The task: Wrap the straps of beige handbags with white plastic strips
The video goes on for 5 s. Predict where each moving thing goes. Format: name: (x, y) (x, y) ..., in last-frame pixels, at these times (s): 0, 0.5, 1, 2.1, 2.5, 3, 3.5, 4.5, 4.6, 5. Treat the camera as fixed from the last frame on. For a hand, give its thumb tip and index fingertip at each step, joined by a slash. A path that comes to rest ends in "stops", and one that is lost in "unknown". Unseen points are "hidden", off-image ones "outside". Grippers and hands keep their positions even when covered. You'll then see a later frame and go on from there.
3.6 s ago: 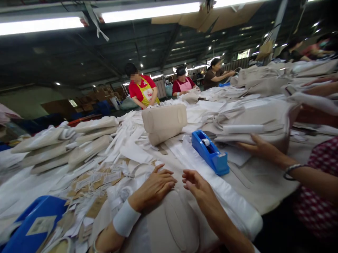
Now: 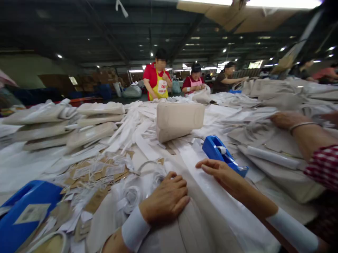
beige handbag with coiled straps: (158, 221) (176, 210) (171, 209) (175, 221) (177, 216) (179, 216) (178, 219) (169, 222) (170, 223) (176, 219)
white plastic strip: (211, 191) (217, 212) (212, 212) (202, 207) (208, 216) (220, 224) (212, 213) (205, 205) (204, 204) (201, 202)
left hand: (191, 200)/(187, 202) (189, 193)/(189, 200) (188, 194)/(189, 199) (191, 198)/(192, 200) (192, 205)/(198, 196) (193, 209)/(200, 197) (193, 215)/(197, 199) (194, 214)/(194, 202) (194, 212)/(194, 200) (195, 211)/(199, 203)
right hand: (202, 169)/(196, 167) (204, 195)/(187, 175) (184, 192)/(176, 186) (212, 218)/(206, 223) (213, 221)/(206, 219) (209, 224)/(204, 230) (209, 220)/(208, 214) (203, 215)/(202, 215) (199, 213)/(200, 213) (206, 202)/(198, 194)

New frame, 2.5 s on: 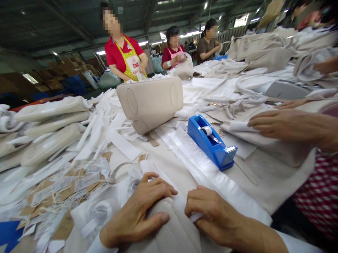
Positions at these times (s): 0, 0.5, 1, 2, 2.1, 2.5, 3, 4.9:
beige handbag with coiled straps: (156, 228) (159, 227) (159, 230) (150, 234) (150, 235) (154, 234) (153, 236) hidden
white plastic strip: (193, 216) (205, 226) (196, 214) (188, 206) (187, 205) (184, 203) hidden hidden
left hand: (169, 216)/(176, 202) (170, 222)/(179, 202) (171, 231)/(176, 205) (171, 229)/(172, 211) (170, 227)/(172, 208) (171, 225)/(177, 212) (169, 221)/(172, 210) (51, 210)/(44, 199)
right hand: (199, 221)/(190, 222) (192, 231)/(187, 240) (192, 226)/(191, 218) (187, 218)/(185, 221) (182, 218)/(182, 219) (189, 203)/(180, 194) (178, 214)/(170, 203) outside

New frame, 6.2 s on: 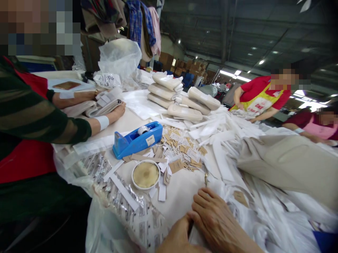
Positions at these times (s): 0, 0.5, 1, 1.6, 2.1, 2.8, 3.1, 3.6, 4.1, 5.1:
beige handbag with coiled straps: (209, 228) (216, 220) (226, 220) (231, 213) (240, 252) (224, 252) outside outside outside outside
white plastic strip: (223, 162) (223, 162) (223, 162) (221, 147) (211, 171) (179, 234) (182, 238) (172, 252) outside (186, 232)
right hand: (191, 209)/(195, 220) (185, 210)/(195, 216) (184, 203)/(193, 213) (178, 202)/(187, 205) (192, 205)/(196, 219) (208, 208)/(212, 229) (209, 208)/(210, 226) (195, 203)/(198, 219) (192, 214)/(197, 222) (189, 219)/(199, 227)

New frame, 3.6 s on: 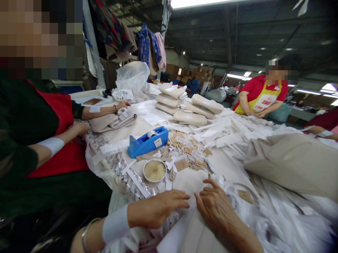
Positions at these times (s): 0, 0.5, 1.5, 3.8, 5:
beige handbag with coiled straps: (214, 232) (212, 230) (211, 234) (231, 239) outside
white plastic strip: (177, 232) (180, 235) (190, 218) hidden hidden
left hand: (169, 215)/(196, 211) (182, 231)/(189, 243) (191, 221)/(192, 223) (210, 218)/(204, 194) (253, 201)/(262, 197)
right hand: (196, 194)/(200, 208) (192, 199)/(197, 208) (190, 204)/(199, 212) (205, 191)/(203, 189) unknown

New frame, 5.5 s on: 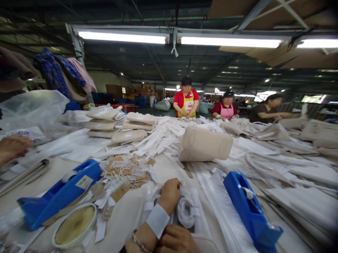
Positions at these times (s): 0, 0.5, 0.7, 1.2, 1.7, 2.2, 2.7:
beige handbag with coiled straps: (177, 235) (176, 240) (175, 240) (179, 246) (182, 252) (174, 252) outside
left hand: (175, 189)/(180, 190) (175, 186)/(179, 186) (174, 187)/(179, 186) (173, 189)/(179, 186) (176, 185)/(179, 185) (165, 178)/(171, 170) outside/(136, 226)
right hand: outside (187, 181)/(186, 178) (180, 180)/(182, 180) (179, 169)/(180, 168) (206, 206)/(205, 199) (199, 246)/(206, 225) (198, 246)/(202, 234)

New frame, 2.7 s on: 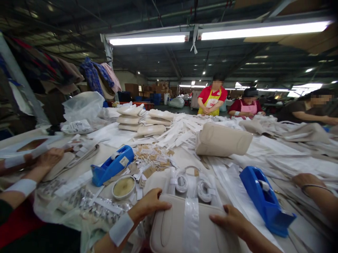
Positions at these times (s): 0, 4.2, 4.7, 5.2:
beige handbag with coiled straps: (190, 221) (158, 112) (159, 107) (159, 107)
left hand: (170, 208)/(164, 194) (150, 108)/(148, 110) (159, 118)/(160, 116) unknown
right hand: (213, 214)/(217, 210) (162, 111)/(158, 109) unknown

